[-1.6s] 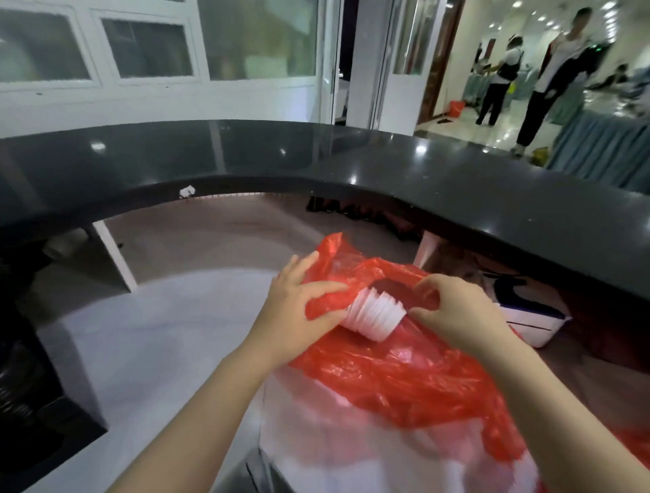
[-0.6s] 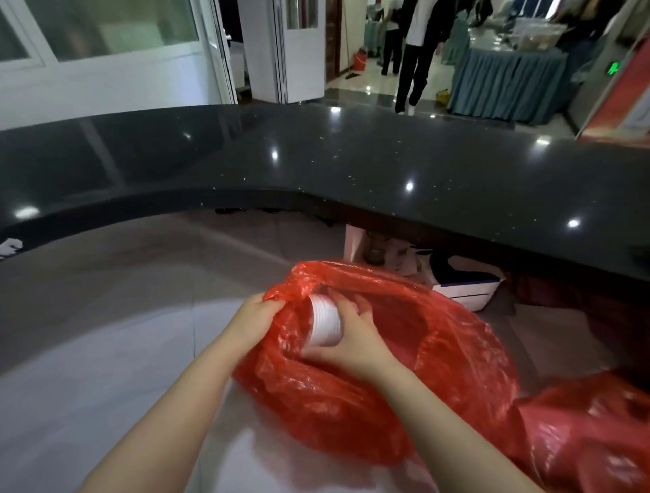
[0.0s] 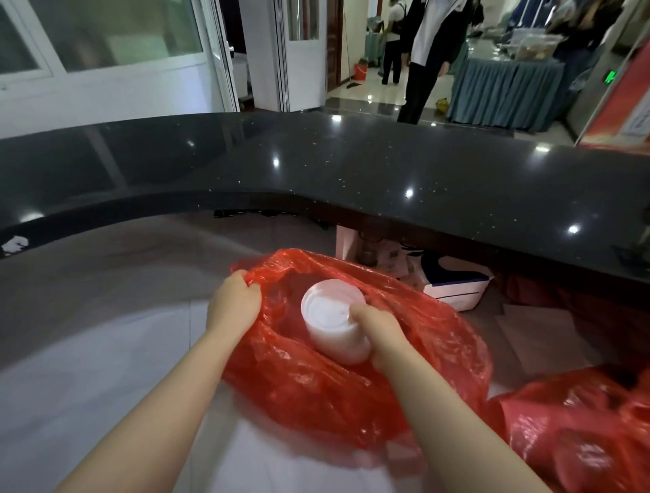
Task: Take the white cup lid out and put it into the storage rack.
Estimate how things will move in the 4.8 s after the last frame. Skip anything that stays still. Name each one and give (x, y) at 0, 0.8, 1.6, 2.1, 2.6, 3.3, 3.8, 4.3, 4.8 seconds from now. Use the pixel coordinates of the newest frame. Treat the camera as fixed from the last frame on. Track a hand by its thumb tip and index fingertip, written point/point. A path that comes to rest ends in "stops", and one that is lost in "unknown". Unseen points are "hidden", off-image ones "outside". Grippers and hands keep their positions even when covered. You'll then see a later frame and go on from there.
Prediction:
stack of white cup lids: (336, 320) (112, 345) hidden hidden hidden hidden hidden hidden hidden
red plastic bag: (355, 351) (336, 348) (336, 348) hidden hidden hidden hidden hidden hidden
left hand: (249, 279)/(256, 281) (103, 344)/(68, 310) unknown
right hand: (348, 315)/(349, 305) (122, 349)/(127, 292) unknown

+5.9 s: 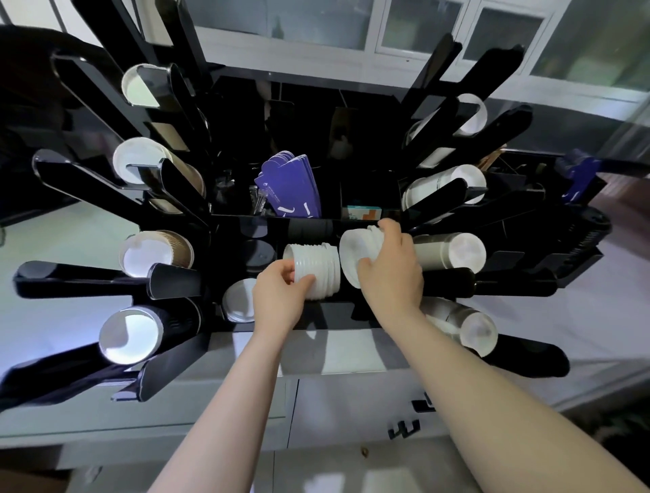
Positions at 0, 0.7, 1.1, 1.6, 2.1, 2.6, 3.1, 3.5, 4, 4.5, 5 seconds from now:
stack of white cup lids: (317, 270) (319, 258) (311, 246) (309, 247) (303, 244) (308, 256) (316, 251) (317, 249) (316, 241) (320, 232) (314, 245)
left hand: (310, 275)/(304, 267) (294, 265)/(303, 262) (280, 263)/(288, 254) (285, 266)/(296, 259) (279, 258)/(290, 250) (291, 261)/(275, 242) (312, 275)/(296, 241) (295, 276)/(279, 249) (287, 260)/(278, 234) (294, 249)/(287, 221) (313, 288)/(312, 246)
right hand: (370, 258)/(378, 221) (338, 273)/(350, 228) (345, 253)/(356, 206) (353, 244)/(339, 198) (308, 256)/(314, 215) (309, 270)/(315, 207) (309, 276)/(320, 209) (316, 267)/(333, 210) (322, 251)/(335, 193) (315, 256)/(346, 191) (313, 271)/(322, 205)

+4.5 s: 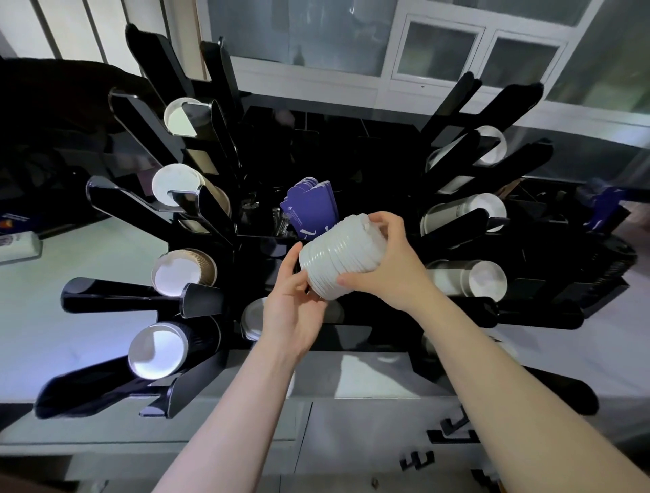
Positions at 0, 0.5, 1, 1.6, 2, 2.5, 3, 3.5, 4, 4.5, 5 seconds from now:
stack of white cup lids: (342, 256) (336, 269) (341, 274) (329, 280) (325, 289) stops
left hand: (316, 271)/(309, 243) (332, 311)/(333, 269) (343, 304)/(328, 270) (318, 318)/(289, 272) (305, 313)/(296, 285) (308, 324)/(303, 282) (340, 444)/(332, 389) outside outside outside outside
right hand: (336, 279)/(368, 217) (333, 294)/(344, 230) (338, 302)/(355, 249) (330, 303)/(340, 254) (324, 315)/(326, 271) (331, 299)/(336, 265) (357, 426)/(351, 393) outside outside outside outside

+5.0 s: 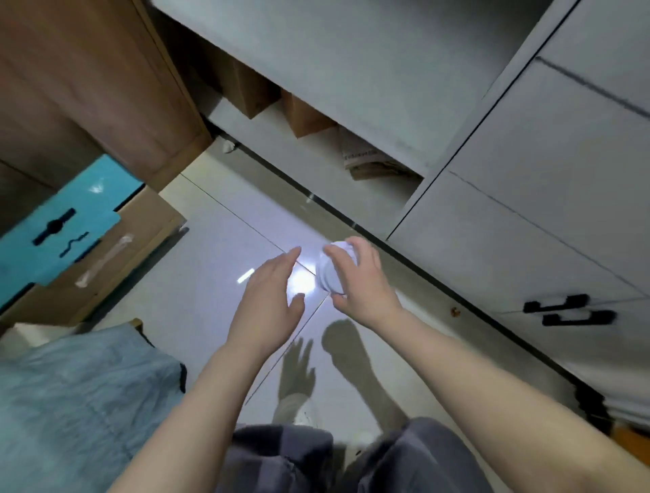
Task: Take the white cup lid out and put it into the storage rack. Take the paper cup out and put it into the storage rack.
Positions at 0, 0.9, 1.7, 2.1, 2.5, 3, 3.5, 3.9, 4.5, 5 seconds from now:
single white cup lid: (336, 267) hidden outside outside outside hidden hidden hidden hidden hidden

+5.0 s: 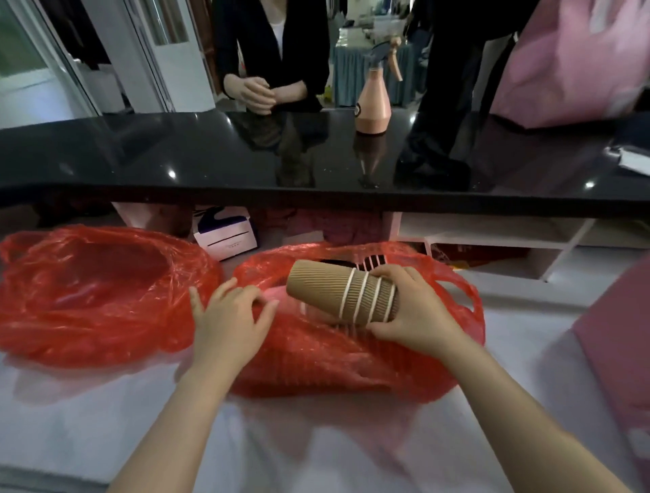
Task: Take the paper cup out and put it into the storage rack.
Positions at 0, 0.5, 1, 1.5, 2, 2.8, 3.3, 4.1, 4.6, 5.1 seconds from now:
stack of brown ribbed paper cups: (341, 292) (297, 264) (273, 252) (279, 257) (263, 262) (70, 329) hidden hidden hidden hidden
stack of black ribbed paper cups: (366, 263) (366, 263) (366, 263) (345, 271) (353, 263) (181, 260) hidden hidden hidden hidden
left hand: (274, 301)/(267, 306) (310, 279)/(306, 255) (297, 270)/(269, 240) (301, 272)/(270, 245) (290, 276)/(255, 246) (104, 343)/(80, 316) unknown
right hand: (369, 326)/(369, 273) (319, 318)/(338, 259) (369, 270)/(359, 251) (376, 283)/(350, 256) (375, 284)/(359, 243) (207, 308)/(204, 243) unknown

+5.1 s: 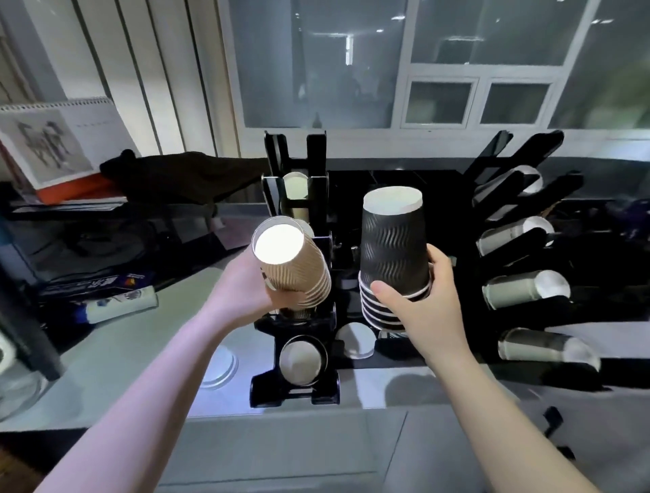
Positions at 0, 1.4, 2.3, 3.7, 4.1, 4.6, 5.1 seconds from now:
stack of brown ribbed paper cups: (291, 263) (306, 278) (297, 286) stops
stack of black ribbed paper cups: (395, 259) (392, 268) (388, 280) (321, 331) (290, 363) (286, 367) (336, 391)
left hand: (303, 295)/(288, 252) (305, 310)/(304, 250) (299, 304)/(296, 261) (279, 355)/(292, 307) (282, 396)/(284, 317) (268, 373)/(284, 330) (483, 403)/(491, 341)
right hand: (372, 287)/(410, 243) (370, 296)/(409, 250) (367, 308)/(407, 260) (297, 370)/(333, 304) (279, 400)/(309, 320) (303, 381)/(301, 380) (513, 401)/(510, 373)

